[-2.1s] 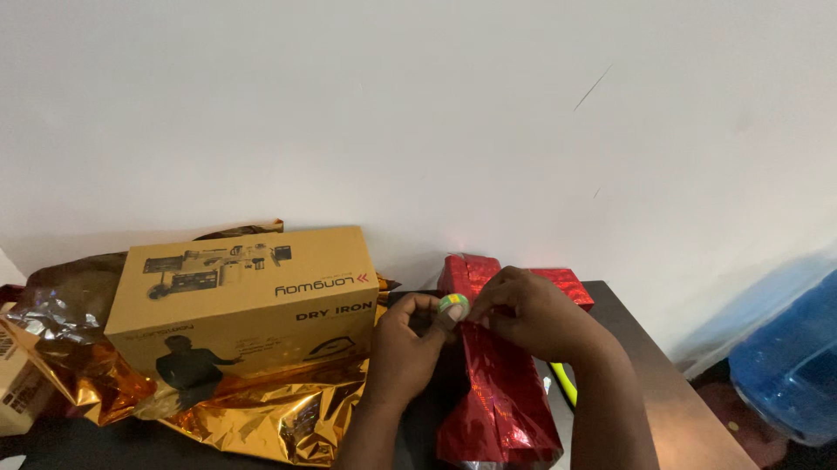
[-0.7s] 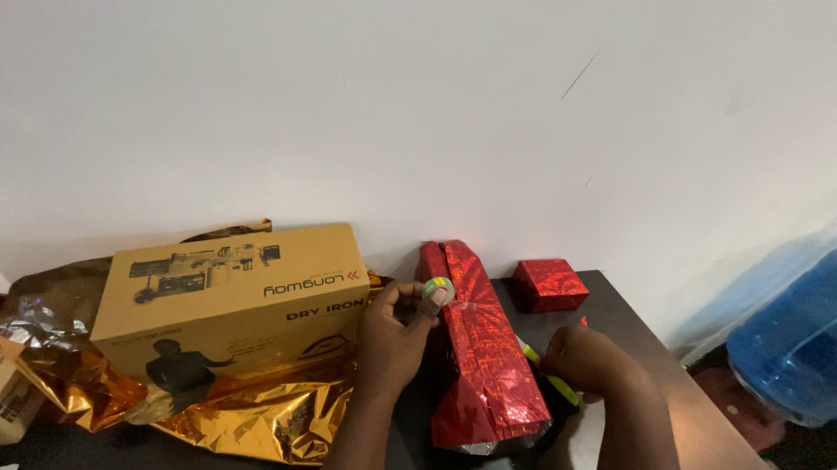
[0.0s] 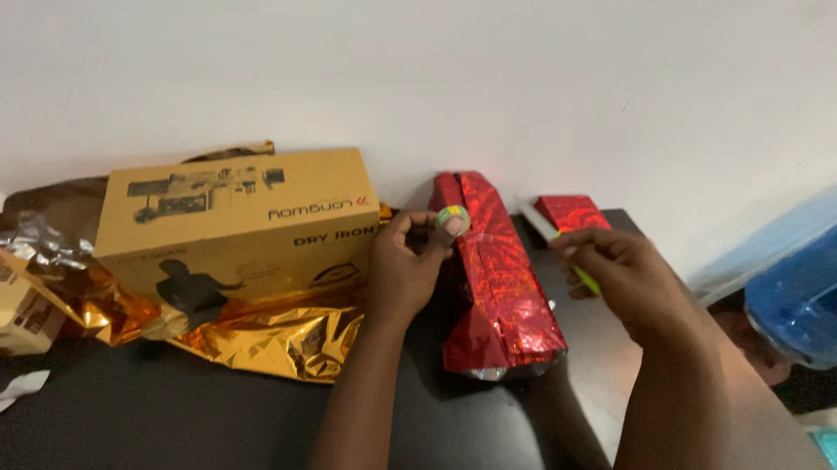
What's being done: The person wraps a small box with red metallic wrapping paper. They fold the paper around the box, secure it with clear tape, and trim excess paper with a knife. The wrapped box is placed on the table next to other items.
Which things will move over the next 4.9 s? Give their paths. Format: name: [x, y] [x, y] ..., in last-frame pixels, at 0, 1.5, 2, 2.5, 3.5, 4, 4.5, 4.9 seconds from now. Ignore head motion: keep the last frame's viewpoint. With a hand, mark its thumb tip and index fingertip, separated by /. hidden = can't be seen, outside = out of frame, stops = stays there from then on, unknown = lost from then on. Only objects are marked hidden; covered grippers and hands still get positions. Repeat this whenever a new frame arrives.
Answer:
small roll of clear tape: [452, 219] [449, 218] [439, 213] [422, 219] [407, 232] [465, 241] [518, 233] hidden
knife with lime green handle: [565, 251] [540, 238] [525, 235] [534, 227] [573, 238] [507, 257] [557, 245] [588, 290]
left hand: [457, 223]/[445, 225] [449, 219]/[440, 222] [439, 214]/[433, 216] [440, 215]/[419, 226] [420, 216]/[417, 234] [455, 232]/[466, 245] [440, 223]/[454, 232] [438, 224]/[449, 235]
right hand: [567, 253]/[553, 250] [505, 227]/[502, 222] [490, 229]/[488, 226] [503, 204]/[484, 206] [542, 197]/[535, 204] [474, 238]/[492, 220] [525, 218]/[539, 214] [578, 289]/[582, 281]

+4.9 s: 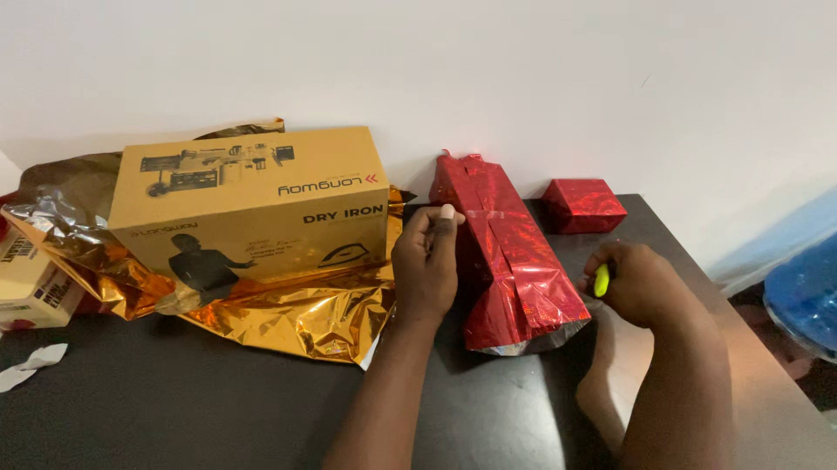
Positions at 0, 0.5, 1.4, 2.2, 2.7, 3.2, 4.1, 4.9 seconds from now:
long box in red metallic wrapping paper: [501, 252] [501, 252] [497, 256] [481, 253] [477, 256] [478, 251] [472, 247] [472, 241]
knife with lime green handle: [602, 279] [591, 278] [588, 312] stops
left hand: [450, 212]/[460, 223] [444, 215]/[450, 228] [465, 221]/[460, 214] [469, 341]/[441, 231] [410, 317]/[417, 254] [428, 313]/[451, 254] [437, 309]/[437, 296] [449, 262]/[443, 222]
right hand: [591, 282]/[594, 274] [591, 288]/[591, 277] [534, 221]/[531, 232] [506, 232]/[500, 208] [511, 231]/[497, 215] [512, 229]/[499, 213] [481, 261]/[488, 220] [469, 285]/[472, 228]

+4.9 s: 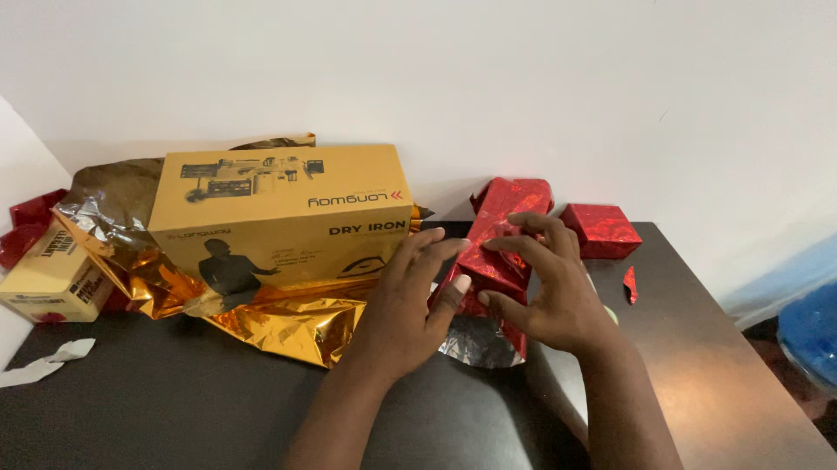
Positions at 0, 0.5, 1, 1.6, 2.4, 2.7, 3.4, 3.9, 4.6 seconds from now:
left hand: [468, 277]/[463, 238] [457, 281]/[469, 255] [472, 286]/[479, 258] [465, 282]/[472, 257] [467, 288]/[451, 262] [470, 290]/[450, 263] [459, 291]/[453, 258] [461, 288]/[448, 260] [445, 299]/[438, 281]
right hand: [485, 300]/[491, 245] [482, 306]/[489, 254] [483, 305]/[488, 254] [486, 294]/[495, 263] stops

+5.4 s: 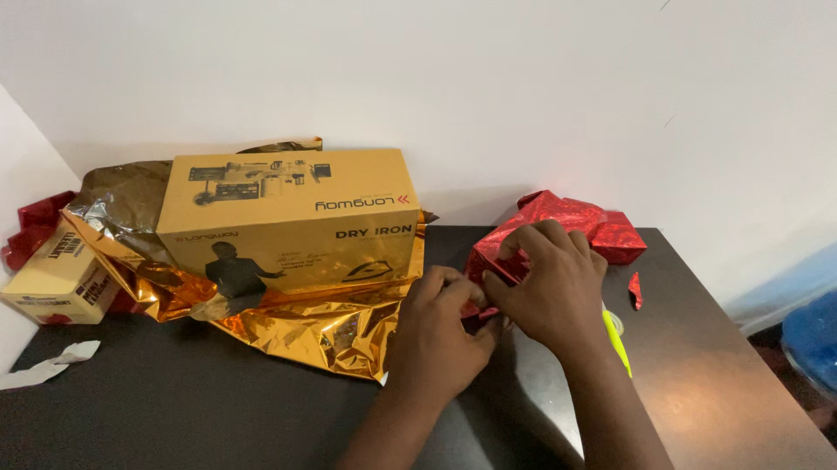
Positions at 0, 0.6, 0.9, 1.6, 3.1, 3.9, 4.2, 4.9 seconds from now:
left hand: [499, 323]/[478, 304] [482, 305]/[471, 296] [482, 306]/[471, 298] [487, 314]/[470, 303] [505, 326]/[496, 313] [484, 305]/[479, 293] [492, 299]/[485, 290] [463, 283]/[454, 282]
right hand: [489, 279]/[512, 255] [489, 279]/[511, 259] [487, 280]/[511, 259] [516, 286]/[512, 261] [506, 283]/[511, 262] [505, 284]/[512, 264] [514, 297]/[512, 262] [504, 290]/[512, 259]

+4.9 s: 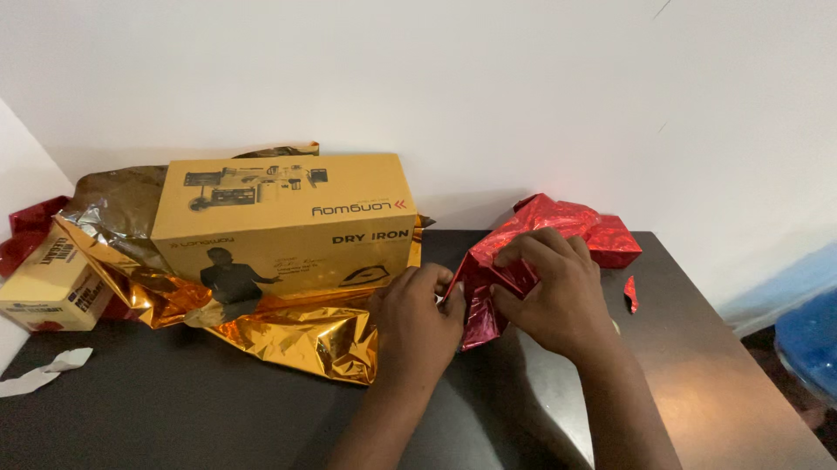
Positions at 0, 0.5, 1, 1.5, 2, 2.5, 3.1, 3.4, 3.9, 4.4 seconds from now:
left hand: [459, 287]/[450, 286] [482, 308]/[474, 294] [478, 309]/[475, 294] [486, 301]/[467, 269] [481, 319]/[476, 272] [470, 315]/[473, 272] [483, 328]/[464, 321] [480, 321]/[454, 297] [482, 313]/[470, 303] [465, 318]/[474, 305]

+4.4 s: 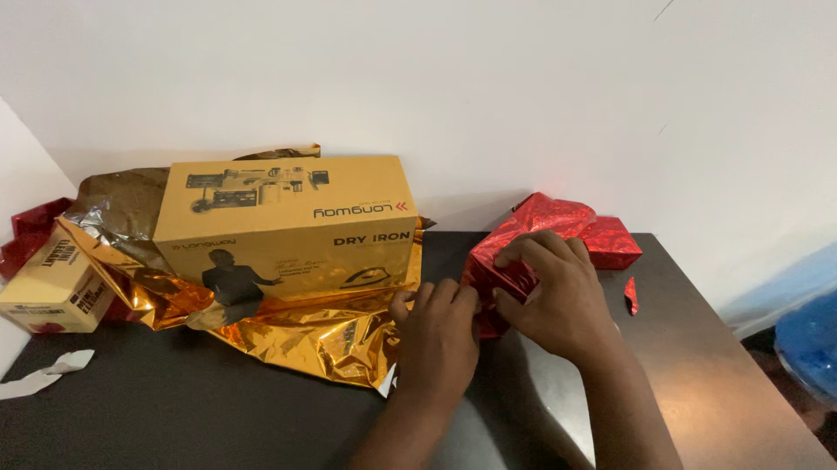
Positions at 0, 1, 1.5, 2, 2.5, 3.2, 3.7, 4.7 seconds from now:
left hand: [464, 318]/[473, 305] [461, 359]/[459, 318] [460, 321]/[465, 313] [464, 319]/[476, 309] [476, 308]/[480, 302] [465, 294]/[479, 254] [464, 292]/[480, 256] [471, 272]/[464, 254]
right hand: [502, 298]/[506, 262] [501, 299]/[507, 262] [501, 299]/[506, 261] [502, 299]/[505, 262] [501, 301]/[502, 264] [492, 317]/[497, 264] [498, 311]/[500, 266] [503, 296]/[509, 258]

